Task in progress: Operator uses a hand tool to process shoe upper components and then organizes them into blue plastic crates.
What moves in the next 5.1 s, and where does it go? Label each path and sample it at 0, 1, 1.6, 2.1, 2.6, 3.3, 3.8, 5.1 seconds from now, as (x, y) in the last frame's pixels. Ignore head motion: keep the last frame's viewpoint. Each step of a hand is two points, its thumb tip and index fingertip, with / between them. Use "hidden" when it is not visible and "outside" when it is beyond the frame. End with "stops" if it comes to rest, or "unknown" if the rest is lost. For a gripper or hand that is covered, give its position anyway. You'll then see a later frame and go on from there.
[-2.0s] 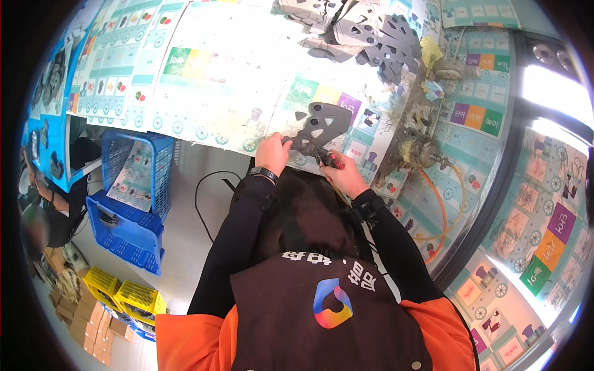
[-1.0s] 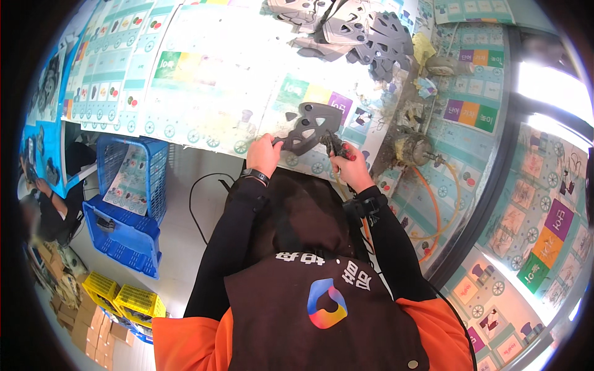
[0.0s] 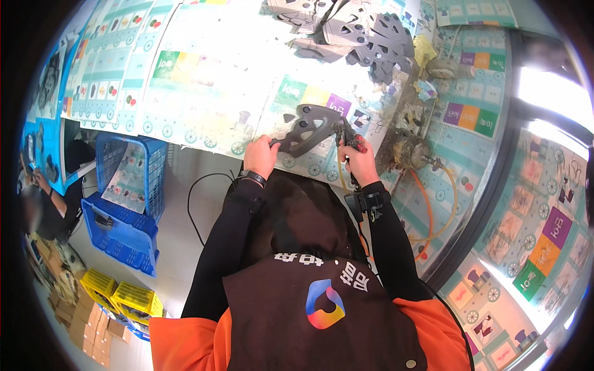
glue spray gun with hose: (350, 138) (341, 147) (327, 149) (325, 154) (319, 154) (359, 142) (348, 140) (369, 165)
gray perforated shoe upper piece: (312, 128) (311, 129) (312, 127) (311, 127) (312, 128) (184, 60) (99, 84) (99, 84)
left hand: (278, 143)/(270, 144) (279, 144)/(271, 144) (279, 143)/(270, 145) (279, 143)/(270, 145) (280, 144)/(271, 145) (156, 102)/(160, 102) (231, 61)/(222, 62) (296, 47)/(281, 42)
right hand: (342, 147)/(341, 141) (335, 158)/(335, 154) (323, 162)/(322, 156) (322, 167)/(322, 162) (317, 168)/(316, 162) (356, 156)/(353, 146) (341, 157)/(340, 144) (362, 181)/(364, 166)

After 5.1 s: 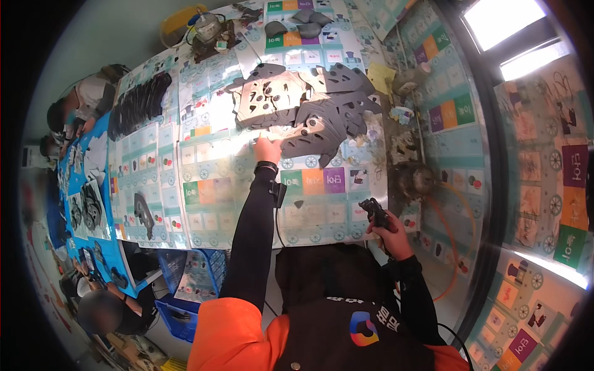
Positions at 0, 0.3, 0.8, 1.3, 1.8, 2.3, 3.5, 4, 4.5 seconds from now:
glue spray gun with hose: (377, 214) (374, 216) (336, 230) (331, 229) (336, 225) (338, 222) (348, 199) (344, 199) (342, 204)
gray perforated shoe upper piece: (304, 146) (317, 184) (324, 199) stops
left hand: (281, 141)/(269, 142) (291, 201)/(290, 207) (303, 226)/(297, 231) stops
right hand: (375, 230)/(373, 216) (373, 232)/(368, 217) (340, 241)/(337, 236) (335, 238)/(333, 235) (338, 236)/(336, 232) (339, 234)/(337, 230) (348, 213)/(346, 208) (344, 212)/(342, 208) (343, 218)/(341, 214)

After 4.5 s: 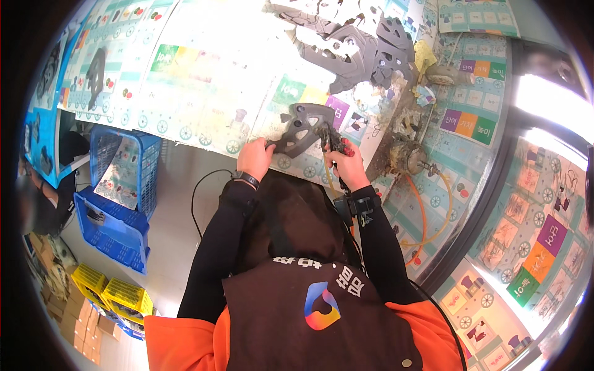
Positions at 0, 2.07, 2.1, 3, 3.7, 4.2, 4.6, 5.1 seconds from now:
glue spray gun with hose: (335, 141) (315, 159) (317, 158) hidden hidden hidden hidden hidden
gray perforated shoe upper piece: (305, 128) (301, 125) (297, 127) (95, 70) stops
stained printed paper sheet: (119, 173) (119, 173) (119, 173) (119, 173) (120, 174) (108, 171) (78, 194) (77, 225)
left hand: (273, 146)/(263, 150) (272, 144)/(263, 149) (274, 148)/(265, 152) (137, 162)/(139, 164) (134, 192)/(137, 204) (121, 193)/(119, 191) (99, 237)/(98, 234) (101, 297)/(99, 293)
right hand: (329, 155)/(328, 150) (313, 172)/(312, 162) (314, 171)/(314, 160) (217, 159)/(206, 141) (127, 182)/(124, 179) (127, 174)/(128, 170) (101, 131)/(99, 115) (118, 109)/(113, 95)

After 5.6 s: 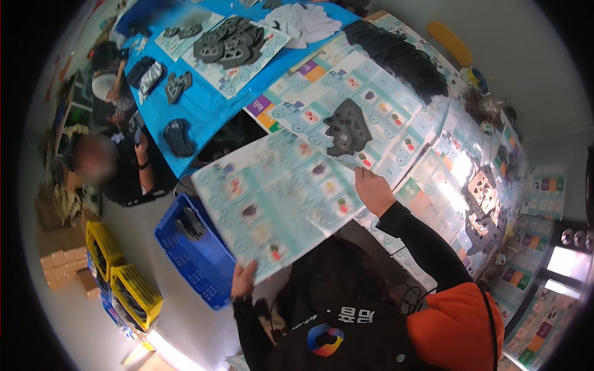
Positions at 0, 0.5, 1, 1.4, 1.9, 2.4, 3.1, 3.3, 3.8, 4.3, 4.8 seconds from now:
stained printed paper sheet: (277, 199) (316, 169) hidden hidden hidden hidden hidden hidden hidden hidden hidden
dark blue plastic crate: (195, 250) (195, 250) (204, 250) (199, 253) (211, 246) (241, 218) (263, 202) (260, 203) (248, 203) stops
left hand: (252, 263)/(250, 254) (305, 212)/(294, 208) (233, 296)/(233, 305) (215, 308)/(207, 317) (225, 300)/(214, 296) (252, 274)/(242, 271) (271, 254)/(262, 253) (268, 253)/(261, 252) (227, 275)/(222, 274) (193, 258)/(199, 257) (211, 247)/(202, 246)
right hand: (359, 182)/(360, 175) (357, 205)/(359, 192) (252, 242)/(254, 235) (229, 255)/(237, 243) (245, 248)/(248, 239) (290, 212)/(291, 202) (313, 187)/(316, 174) (308, 198)/(310, 183) (216, 269)/(212, 256) (181, 241)/(162, 247) (242, 241)/(246, 245)

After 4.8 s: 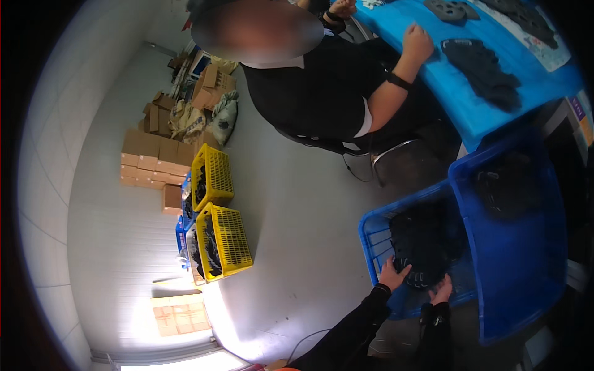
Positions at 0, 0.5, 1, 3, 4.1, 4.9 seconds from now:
stack of dark shoe upper pieces: (422, 246) (422, 246) (432, 232) (424, 229) outside hidden
left hand: (410, 266)/(390, 255) (422, 251)/(405, 240) (416, 250)/(399, 239) (426, 247)/(414, 237) (422, 337)/(395, 319) unknown
right hand: (447, 273)/(441, 277) (457, 269)/(455, 268) (455, 266)/(449, 268) unknown

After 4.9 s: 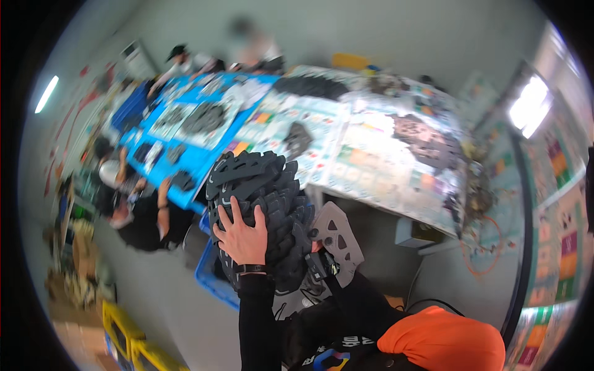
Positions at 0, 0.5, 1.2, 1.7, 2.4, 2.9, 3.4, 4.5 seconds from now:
stack of dark shoe upper pieces: (260, 218) (413, 116) (404, 126) (400, 131) stops
black and gray shoe upper piece: (338, 239) (383, 226) (437, 206) (437, 206) (436, 211) (451, 158) hidden hidden
left hand: (260, 210)/(235, 198) (404, 99)/(391, 89) (405, 159)/(400, 154) (331, 190)/(331, 189) (388, 218)/(391, 185) (379, 208)/(376, 195) (338, 202)/(334, 200) (333, 330)/(319, 332)
right hand: (319, 201)/(303, 196) (428, 120)/(421, 114) (408, 137)/(406, 119) (431, 157)/(434, 148) (441, 229)/(442, 208) (451, 158)/(450, 155) (366, 199)/(363, 193) (349, 266)/(351, 260)

